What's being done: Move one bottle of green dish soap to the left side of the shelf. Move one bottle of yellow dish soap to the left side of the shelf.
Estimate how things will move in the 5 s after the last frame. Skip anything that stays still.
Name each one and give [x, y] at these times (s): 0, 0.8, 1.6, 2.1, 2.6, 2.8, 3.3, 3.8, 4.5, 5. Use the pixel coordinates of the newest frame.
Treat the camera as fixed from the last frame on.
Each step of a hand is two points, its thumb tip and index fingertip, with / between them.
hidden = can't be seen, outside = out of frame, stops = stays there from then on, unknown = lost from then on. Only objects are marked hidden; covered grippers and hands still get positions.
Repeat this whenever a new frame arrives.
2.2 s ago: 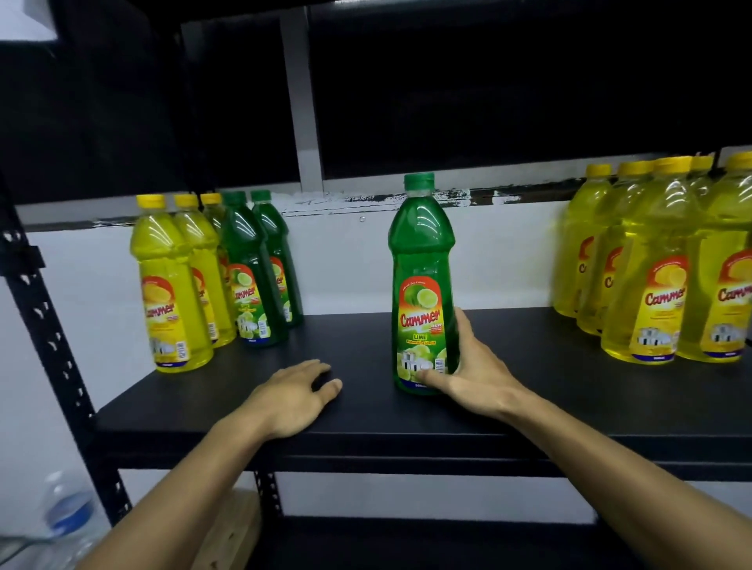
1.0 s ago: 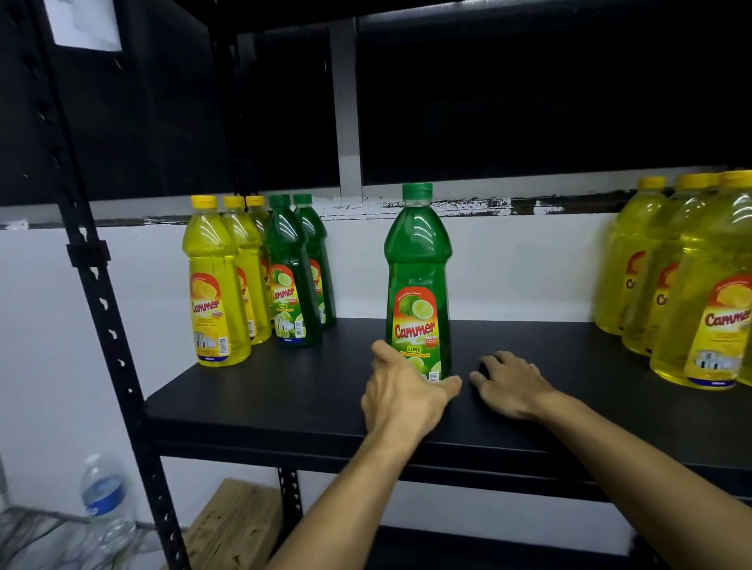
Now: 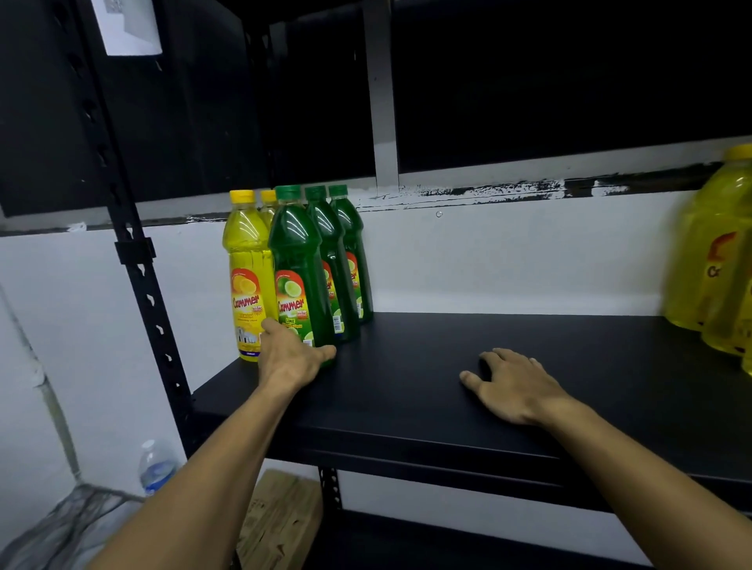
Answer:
yellow dish soap bottle: outside outside outside outside outside outside outside outside [530, 290] [500, 288]
left hand: [335, 346]/[279, 328] [344, 338]/[288, 322] [347, 339]/[291, 324] [420, 362]/[379, 331] [556, 357]/[522, 332] [557, 363]/[526, 342] [562, 363]/[533, 345] [537, 371]/[507, 353] [424, 367]/[408, 366] [415, 359]/[412, 366]
right hand: [462, 369]/[480, 351] [461, 368]/[478, 356] [462, 368]/[478, 354] [476, 367]/[488, 351] [660, 352]/[657, 340] outside outside [689, 338]/outside [472, 344]/[536, 324] [453, 346]/[511, 307]

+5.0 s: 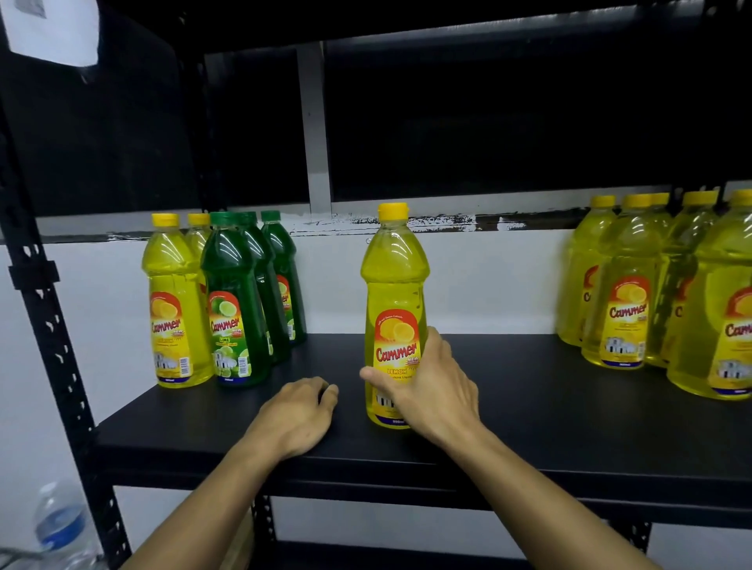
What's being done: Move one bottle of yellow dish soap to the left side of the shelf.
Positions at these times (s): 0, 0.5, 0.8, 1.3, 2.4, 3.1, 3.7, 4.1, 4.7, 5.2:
yellow dish soap bottle: [395, 315] [396, 313] [345, 303] [322, 280] [324, 276] [325, 276] [326, 275] stops
left hand: [335, 379]/[334, 387] [441, 379]/[367, 350] [383, 362]/[329, 338] [348, 325]/[301, 315] [347, 318]/[306, 313] [349, 317]/[306, 312] [358, 326]/[305, 316] [418, 379]/[395, 349] [427, 386]/[414, 367] [431, 383]/[417, 363]
right hand: [362, 367]/[420, 330] [452, 367]/[464, 355] [419, 375]/[439, 358] [418, 374]/[439, 358] [417, 373]/[437, 357] [417, 373]/[437, 359] [417, 373]/[439, 357] [450, 353]/[457, 354] [596, 321]/[662, 299] [575, 323]/[654, 306]

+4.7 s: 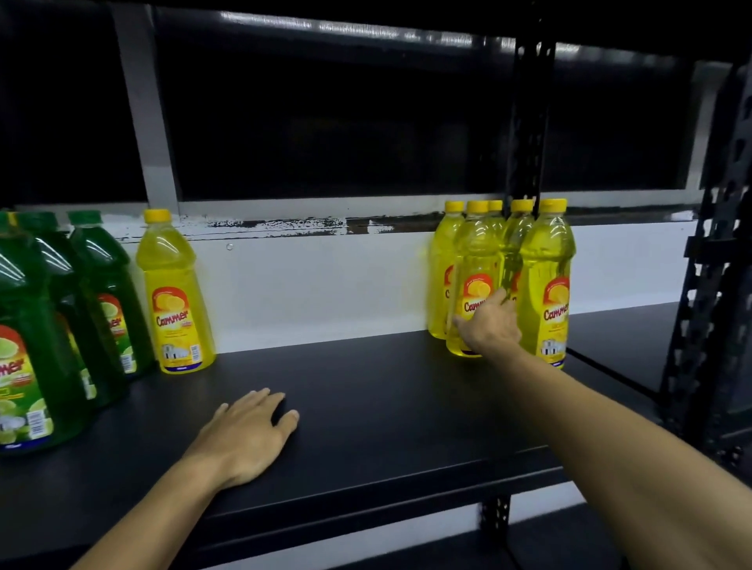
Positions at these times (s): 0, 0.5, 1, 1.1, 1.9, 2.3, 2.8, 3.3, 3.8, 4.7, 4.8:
yellow dish soap bottle: [475, 277] [466, 283] [362, 311] [327, 319] [248, 324] [195, 323] [150, 310] [150, 304] stops
left hand: [295, 406]/[284, 384] [298, 402]/[286, 381] [259, 399]/[245, 403] [228, 413]/[210, 411] [305, 404]/[207, 382] [246, 397]/[160, 378] [197, 375]/[123, 361] [197, 370]/[126, 361] [195, 365]/[125, 359] [244, 403]/[193, 377] [263, 413]/[232, 381]
right hand: [453, 316]/[500, 292] [437, 319]/[496, 299] [326, 366]/[391, 330] [283, 381]/[359, 326] [319, 372]/[333, 366] [301, 393]/[326, 374] [302, 394]/[325, 376] [301, 393]/[325, 374] [301, 394]/[325, 375] [305, 385]/[323, 378] [322, 378]/[333, 370]

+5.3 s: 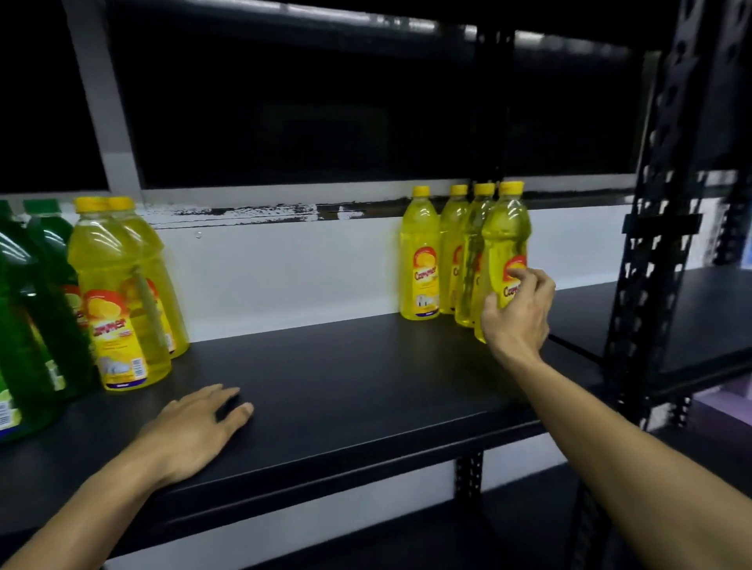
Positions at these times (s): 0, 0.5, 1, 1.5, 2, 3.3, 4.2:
yellow dish soap bottle: [505, 261] [504, 264] [481, 269] [339, 297] [190, 316] [141, 321] [58, 321]
left hand: [249, 400]/[238, 384] [251, 398]/[240, 383] [254, 399]/[240, 383] [223, 407]/[213, 403] [107, 428]/[102, 423] [207, 395]/[110, 389] [127, 387]/[35, 386]
right hand: [489, 292]/[511, 271] [480, 309]/[513, 292] [456, 314]/[499, 301] [306, 357]/[369, 327] [151, 390]/[242, 352] [288, 375]/[297, 370] [269, 388]/[292, 366]

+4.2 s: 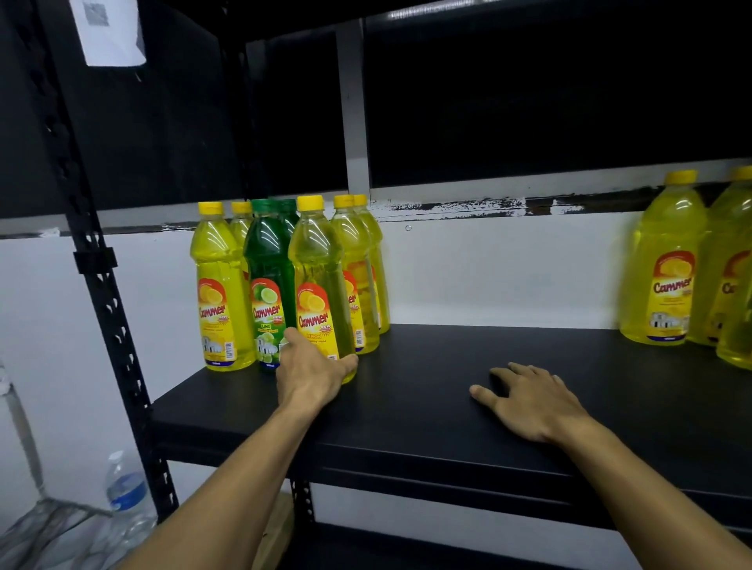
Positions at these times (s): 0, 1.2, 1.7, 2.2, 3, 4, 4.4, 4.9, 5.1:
yellow dish soap bottle: [665, 259] [665, 259] [665, 259] [665, 259] [669, 257] [629, 299] [510, 305] [450, 307] [451, 306]
left hand: [355, 352]/[302, 338] [364, 345]/[306, 333] [368, 344]/[310, 321] [484, 363]/[459, 339] [484, 362]/[468, 345] [466, 387]/[449, 377] [412, 393]/[400, 380] [394, 383]/[399, 376] [392, 351]/[393, 344]
right hand: [471, 383]/[489, 366] [472, 383]/[490, 366] [469, 381]/[488, 367] [531, 358]/[536, 358] [628, 280]/[716, 257] [579, 327]/[658, 304] [481, 384]/[515, 312] [426, 385]/[457, 312] [456, 375]/[498, 302]

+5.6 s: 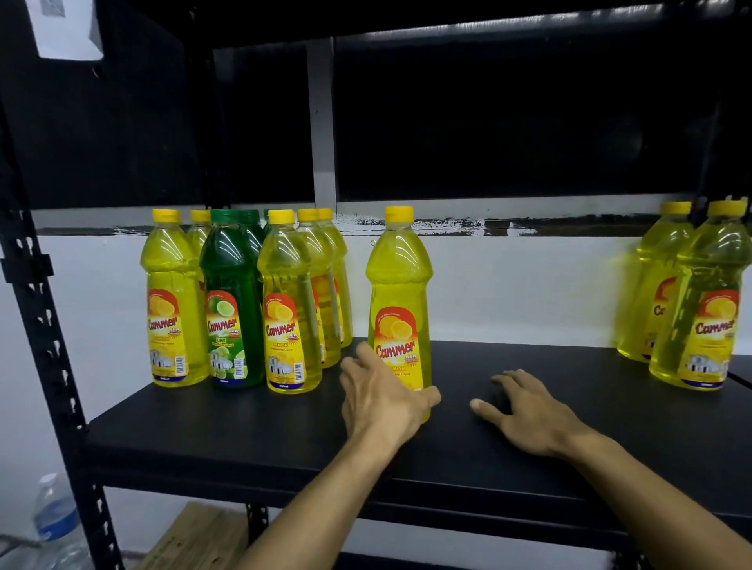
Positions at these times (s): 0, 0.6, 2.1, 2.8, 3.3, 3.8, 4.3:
yellow dish soap bottle: [399, 315] [381, 285] stops
left hand: [439, 387]/[368, 347] [408, 337]/[360, 316] [404, 325]/[356, 310] [421, 375]/[387, 343] [434, 401]/[417, 380] [435, 397]/[418, 380] [437, 395]/[420, 377]
right hand: [472, 398]/[492, 375] [471, 397]/[490, 376] [470, 396]/[488, 373] [470, 395]/[490, 378] [570, 368]/[573, 370] [664, 329]/outside [651, 343]/[725, 336]

